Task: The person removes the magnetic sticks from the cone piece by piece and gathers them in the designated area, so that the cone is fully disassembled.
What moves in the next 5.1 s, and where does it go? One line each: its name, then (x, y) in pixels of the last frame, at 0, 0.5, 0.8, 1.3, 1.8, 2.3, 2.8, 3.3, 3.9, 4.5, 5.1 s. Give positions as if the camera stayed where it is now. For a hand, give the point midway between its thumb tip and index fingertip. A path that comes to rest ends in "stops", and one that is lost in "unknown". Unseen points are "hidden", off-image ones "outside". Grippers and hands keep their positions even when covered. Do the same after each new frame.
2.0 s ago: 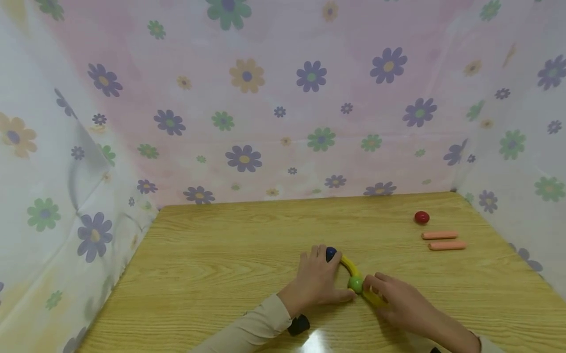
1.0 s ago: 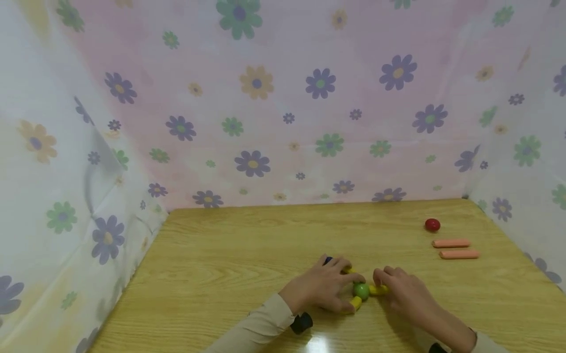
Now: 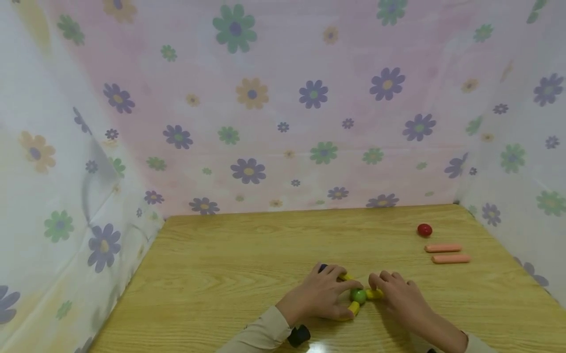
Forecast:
straight yellow magnetic stick: (380, 294) (381, 296) (390, 288) (414, 278) (435, 275) (451, 273) (458, 272) (458, 271) stops
curved yellow magnetic stick: (354, 309) (354, 308) (354, 309) (354, 310) (353, 308) (353, 308) (353, 309) (354, 308) (352, 307) (346, 303) (341, 295)
green magnetic ball: (358, 296) (359, 295) (357, 295) (357, 296) (357, 294) (357, 294) (357, 294) (357, 294) (353, 290) (343, 281) (327, 277)
dark blue magnetic ball: hidden hidden hidden hidden hidden hidden hidden hidden (327, 319) (328, 315) (339, 318)
dark blue magnetic ball: (323, 269) (323, 269) (322, 269) (322, 269) (321, 269) (321, 268) (321, 268) (321, 269) hidden hidden (301, 305)
left hand: (366, 303) (367, 303) (366, 303) (366, 303) (366, 302) (366, 302) (365, 302) (365, 301) (364, 297) (353, 287) (336, 279)
right hand: (384, 298) (387, 301) (398, 292) (419, 282) (443, 280) (456, 278) (464, 275) (461, 274) (432, 272) (387, 297) (357, 313)

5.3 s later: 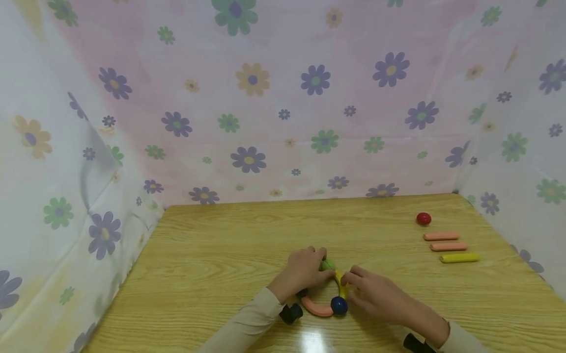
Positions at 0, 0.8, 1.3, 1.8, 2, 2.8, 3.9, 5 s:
curved yellow magnetic stick: (341, 283) (346, 277) (358, 270) (378, 288) (380, 293) (386, 301) (404, 283) (402, 241)
curved yellow magnetic stick: hidden (318, 303) (315, 298) (319, 300) (312, 281) stops
green magnetic ball: (328, 265) (327, 277) (318, 273) (318, 269) stops
dark blue magnetic ball: (339, 305) (363, 301) (366, 298) (372, 305) (371, 307) (367, 303) stops
dark blue magnetic ball: (302, 292) (330, 317) (329, 313) (330, 307) hidden hidden hidden hidden
curved pink magnetic stick: (316, 310) (354, 321) (353, 319) (353, 319) (360, 319) (358, 314) stops
left hand: (335, 269) (339, 281) (331, 279) (342, 282) (367, 307) (375, 308) stops
right hand: (350, 297) (347, 278) (358, 274) (382, 289) (386, 295) (387, 306) (407, 287) (405, 244)

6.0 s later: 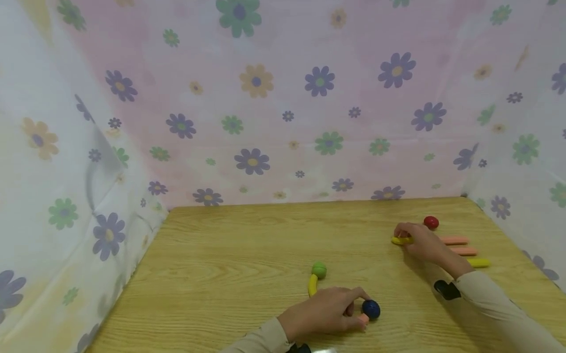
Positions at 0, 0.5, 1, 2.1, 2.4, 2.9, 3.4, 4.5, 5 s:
green magnetic ball: (318, 270) (318, 270) (318, 270) (311, 270) stops
dark blue magnetic ball: (371, 310) (371, 309) (369, 309) (365, 306) (365, 306) (364, 304) (365, 303) (400, 228) (403, 220)
curved pink magnetic stick: (363, 320) (362, 319) (353, 322) (347, 321) (347, 320) (347, 320) (348, 320) (351, 326) (349, 326)
left hand: (376, 315) (376, 314) (358, 317) (345, 326) stops
right hand: (407, 243) (410, 241) (394, 264) (368, 311) (366, 310) (365, 310) (368, 308) (403, 232) (405, 225)

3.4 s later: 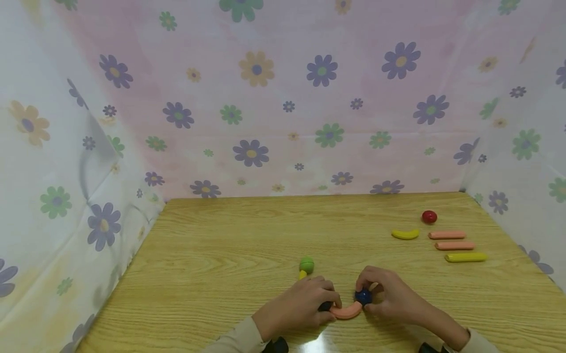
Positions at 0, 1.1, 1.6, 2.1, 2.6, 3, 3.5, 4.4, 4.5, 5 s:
curved yellow magnetic stick: (302, 276) (302, 277) (302, 276) (302, 276) (302, 276) (301, 277) (301, 276) (305, 289) (306, 290) (308, 298)
green magnetic ball: (306, 265) (306, 266) (306, 265) (306, 266) (305, 267) (306, 266) (306, 265) (305, 264) (305, 264) (295, 267)
dark blue magnetic ball: (363, 296) (400, 223) (402, 215) stops
left hand: (345, 318) (345, 320) (345, 320) (345, 319) (345, 319) (345, 320) (346, 320) (334, 309) (331, 307) (332, 305)
right hand: (366, 301) (402, 226) (403, 219) (402, 216) (404, 218) (404, 218) (402, 217) (378, 255) (374, 265) (352, 307)

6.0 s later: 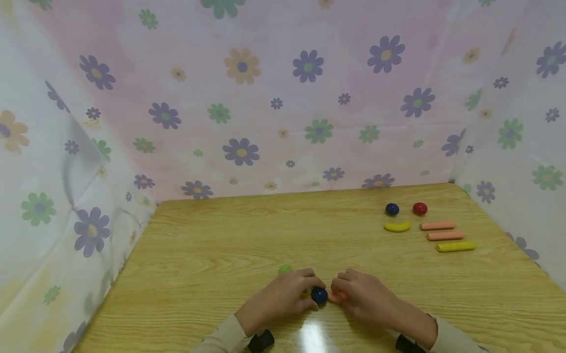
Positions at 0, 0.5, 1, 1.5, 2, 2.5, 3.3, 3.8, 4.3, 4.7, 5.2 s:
curved pink magnetic stick: (338, 297) (358, 278) (380, 262) (393, 249) (400, 241) stops
left hand: (329, 301) (329, 300) (329, 301) (328, 300) (328, 300) (328, 301) (328, 301) (315, 294) (307, 301) (311, 305) (314, 308)
right hand: (341, 300) (358, 281) (381, 267) (393, 254) (400, 243) (403, 240) (404, 238) (380, 253) (339, 287) (322, 293) (325, 297)

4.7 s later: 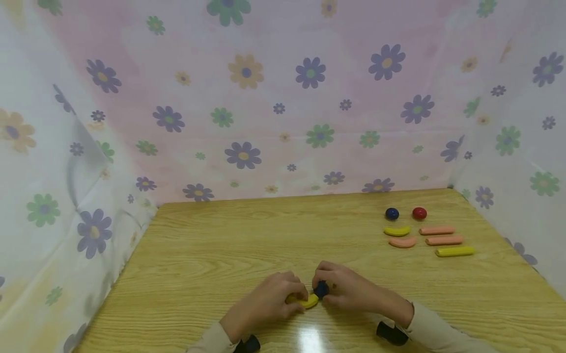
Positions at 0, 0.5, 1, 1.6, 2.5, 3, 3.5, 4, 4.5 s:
dark blue magnetic ball: (321, 288) (325, 291) (326, 292) (335, 272) (365, 222) (366, 215) stops
right hand: (323, 296) (325, 300) (327, 299) (336, 279) (366, 227) (369, 218) stops

